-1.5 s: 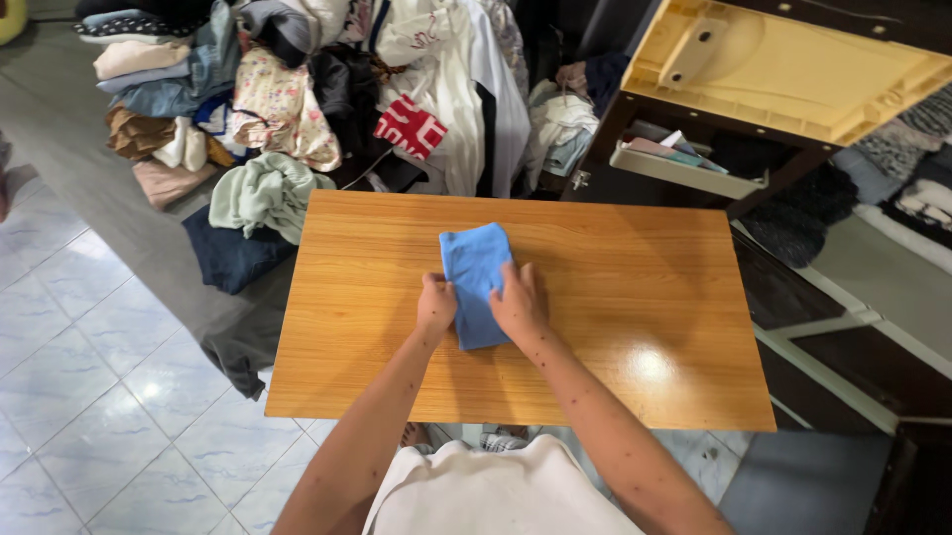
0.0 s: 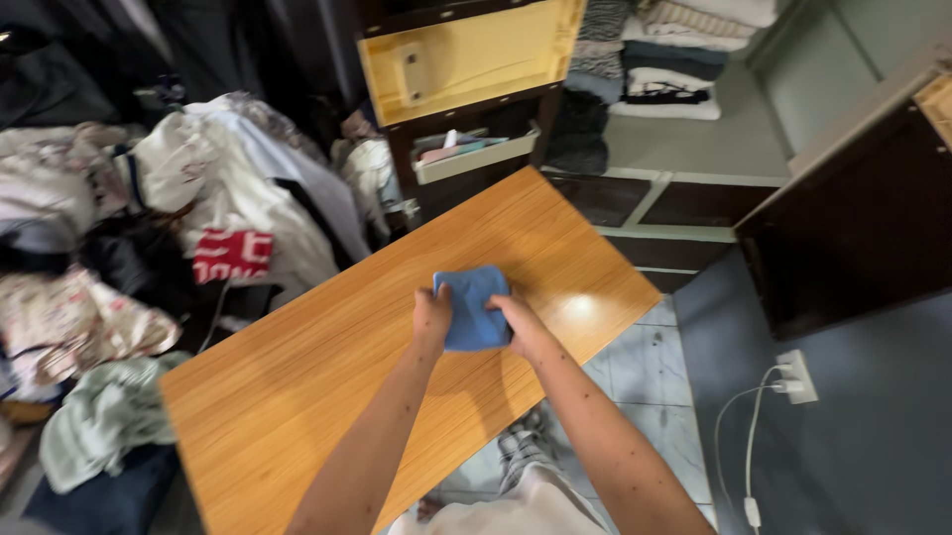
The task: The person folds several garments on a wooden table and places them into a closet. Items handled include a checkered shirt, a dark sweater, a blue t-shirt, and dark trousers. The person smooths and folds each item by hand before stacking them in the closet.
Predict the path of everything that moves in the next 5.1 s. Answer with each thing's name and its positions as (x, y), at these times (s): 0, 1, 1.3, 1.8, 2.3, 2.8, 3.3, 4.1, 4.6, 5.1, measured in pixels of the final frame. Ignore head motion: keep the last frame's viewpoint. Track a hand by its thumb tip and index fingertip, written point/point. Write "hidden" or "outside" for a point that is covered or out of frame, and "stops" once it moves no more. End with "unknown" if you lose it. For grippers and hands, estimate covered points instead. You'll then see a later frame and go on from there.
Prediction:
folded blue t-shirt: (473, 308) (612, 104) (601, 79) (592, 97) (609, 110) stops
dark collared shirt: (126, 256) (126, 256) (126, 256) (126, 256) (126, 256) (126, 256) (126, 256) (167, 266) (164, 246) (135, 245)
left hand: (447, 285)/(438, 293) (582, 108)/(588, 76) (576, 114)/(577, 74) (576, 123)/(572, 97) (471, 211)/(467, 201) (255, 302)/(250, 294) (192, 324)/(179, 313) (188, 313)/(157, 303) (181, 303)/(140, 288) (197, 267)/(144, 255)
right hand: (489, 302)/(481, 300) (627, 109)/(645, 78) (612, 113)/(615, 76) (599, 128)/(607, 105) (472, 220)/(467, 222) (269, 299)/(268, 306) (219, 314)/(208, 295) (194, 279)/(186, 279) (183, 259)/(179, 267) (101, 229)/(126, 237)

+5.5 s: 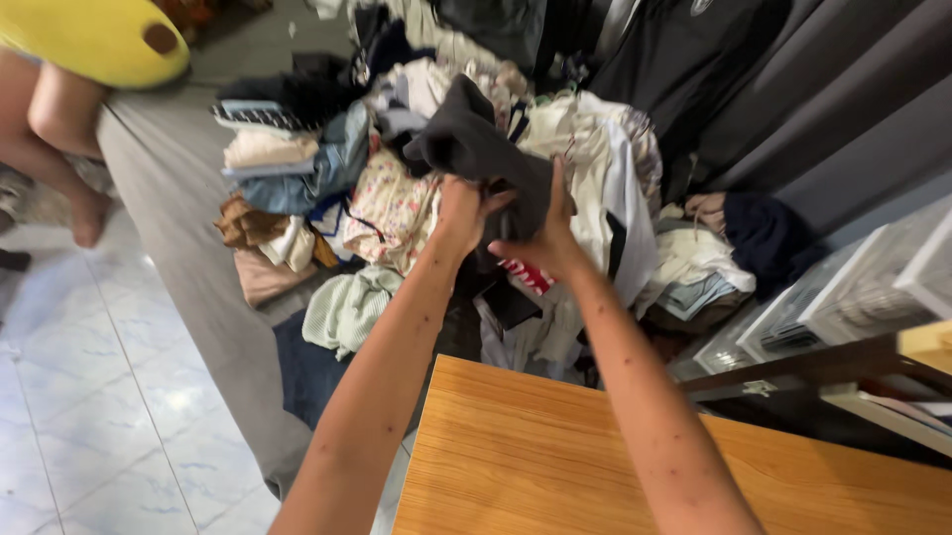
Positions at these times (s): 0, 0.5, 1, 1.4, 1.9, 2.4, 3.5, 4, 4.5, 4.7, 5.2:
dark collared shirt: (483, 156) (737, 158) (847, 492) (680, 517) (631, 505) (617, 499) (586, 472) (600, 482) (625, 321) (698, 297) (651, 486)
left hand: (484, 162)/(488, 149) (853, 177)/(832, 160) (844, 406)/(864, 376) (557, 509)/(544, 485) (537, 501)/(524, 457) outside/(564, 520) outside outside (504, 285)/(494, 270) (536, 335)/(539, 329) outside
right hand: (500, 237)/(547, 157) (736, 339)/(767, 287) outside outside outside (787, 518)/(841, 487) (773, 524)/(752, 522) (813, 525)/(821, 504) (878, 363)/(893, 308) (917, 400)/outside outside

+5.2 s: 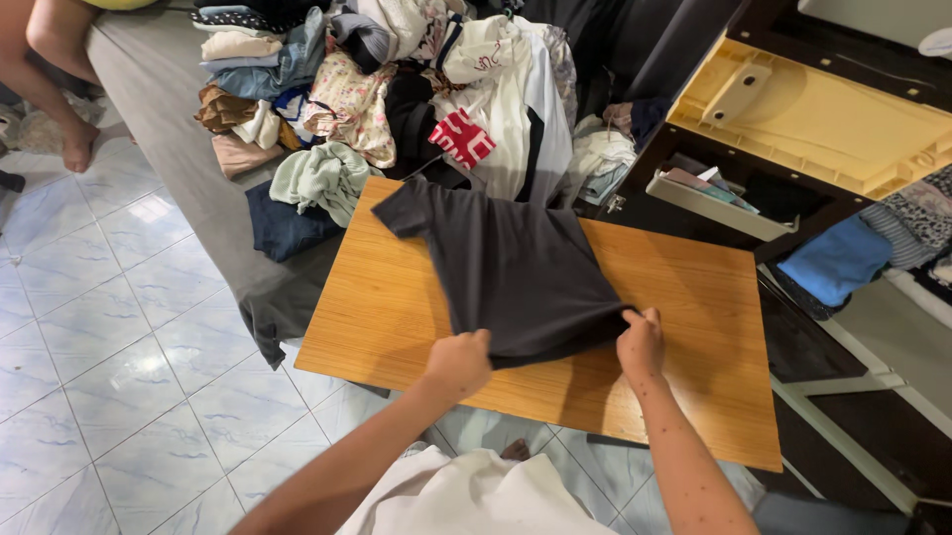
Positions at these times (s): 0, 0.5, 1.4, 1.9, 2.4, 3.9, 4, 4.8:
dark collared shirt: (509, 270) (549, 296) (509, 308) (515, 305) (515, 295) (523, 286) (525, 280) (532, 299)
left hand: (480, 354)/(479, 348) (534, 339)/(537, 325) (455, 229)/(443, 210) (495, 249)/(503, 225) (537, 264)/(533, 215) (440, 257)/(436, 255) (448, 253)/(447, 243) (454, 268)/(475, 243)
right hand: (634, 326)/(625, 311) (688, 313)/(702, 295) (529, 302)/(538, 271) (572, 276)/(588, 250) (631, 276)/(665, 262) (667, 339)/(666, 336) (663, 337)/(667, 334) (656, 372)/(671, 372)

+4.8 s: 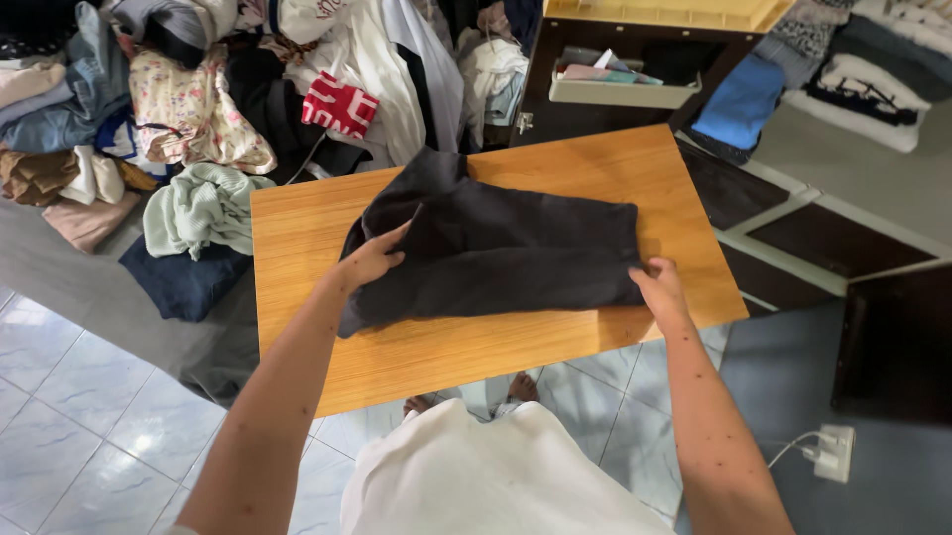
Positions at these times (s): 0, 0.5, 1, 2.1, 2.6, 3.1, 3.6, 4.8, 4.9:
dark collared shirt: (491, 253) (472, 274) (464, 263) (483, 250) (480, 253) (478, 262) (479, 263) (483, 276) (481, 278)
left hand: (402, 257)/(412, 221) (398, 281)/(388, 264) (400, 242)/(395, 233) (411, 297)/(417, 273) (424, 251)/(398, 231) (396, 205)/(377, 192) (394, 308)/(405, 293) (422, 282)/(407, 282) (437, 290)/(421, 272)
right hand: (629, 270)/(642, 264) (584, 259)/(587, 226) (577, 248)/(590, 219) (474, 273)/(475, 247) (557, 233)/(564, 202) (574, 203)/(576, 188) (610, 229)/(602, 223) (479, 266)/(487, 266) (488, 260)/(491, 246)

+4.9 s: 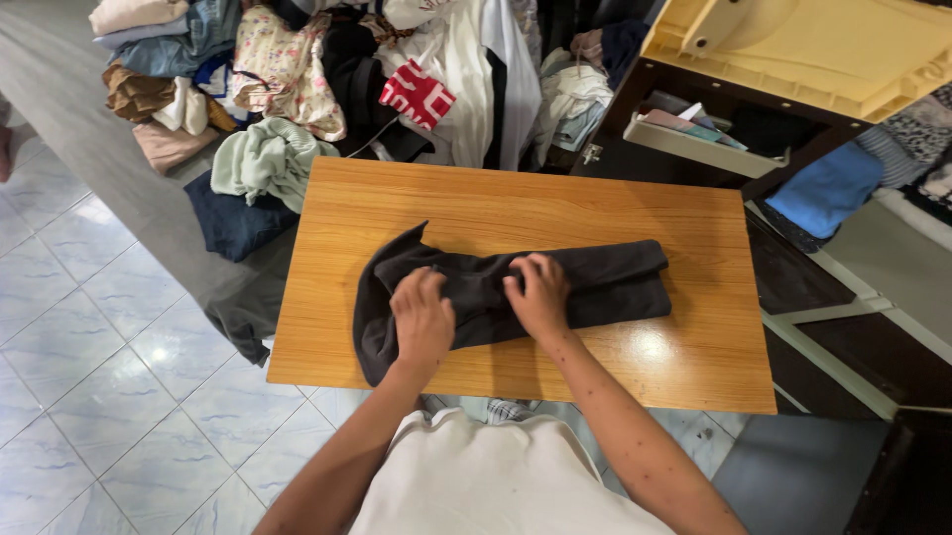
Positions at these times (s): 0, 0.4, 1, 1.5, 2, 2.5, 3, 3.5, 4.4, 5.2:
dark collared shirt: (498, 296) (500, 283) (505, 285) (504, 284) (456, 282) (442, 283) (441, 289) (465, 275) (508, 276) (512, 277)
left hand: (452, 297)/(441, 276) (485, 303)/(477, 263) (493, 285)/(495, 276) (501, 284)/(502, 251) (422, 254)/(433, 253) (418, 259)/(417, 254) (401, 270)/(380, 236) (428, 268)/(419, 255) (442, 215)/(465, 227) (483, 235)/(475, 221)
right hand: (510, 280)/(517, 267) (625, 274)/(663, 263) (662, 269)/(668, 281) (643, 274)/(670, 280) (516, 249)/(536, 228) (460, 272)/(457, 252) (476, 284)/(489, 246) (490, 273)/(494, 242) (533, 267)/(548, 242) (563, 264)/(568, 239)

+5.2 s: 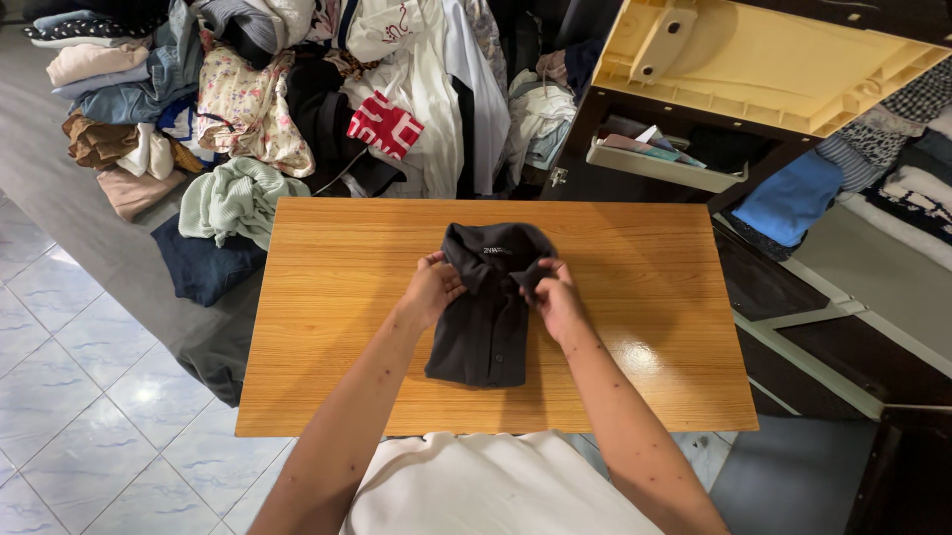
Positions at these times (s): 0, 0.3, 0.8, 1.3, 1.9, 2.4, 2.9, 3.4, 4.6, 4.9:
dark collared shirt: (486, 305) (489, 304) (494, 304) (494, 304) (485, 305) (487, 302) (492, 324) (642, 297) (813, 174) (811, 174)
left hand: (454, 265)/(445, 251) (471, 262)/(456, 239) (527, 296)/(530, 276) (526, 289)/(522, 271) (472, 276)/(469, 242) (463, 305)/(436, 297) (478, 303)/(471, 288) (638, 274)/(629, 252) (785, 168)/(809, 127) (790, 162)/(812, 130)
right hand: (536, 288)/(539, 263) (533, 278)/(535, 253) (552, 239)/(551, 238) (534, 222)/(535, 230) (514, 258)/(541, 239) (516, 283)/(539, 281) (520, 307)/(519, 304) (689, 295)/(663, 291) (838, 183)/(831, 186) (830, 186)/(832, 192)

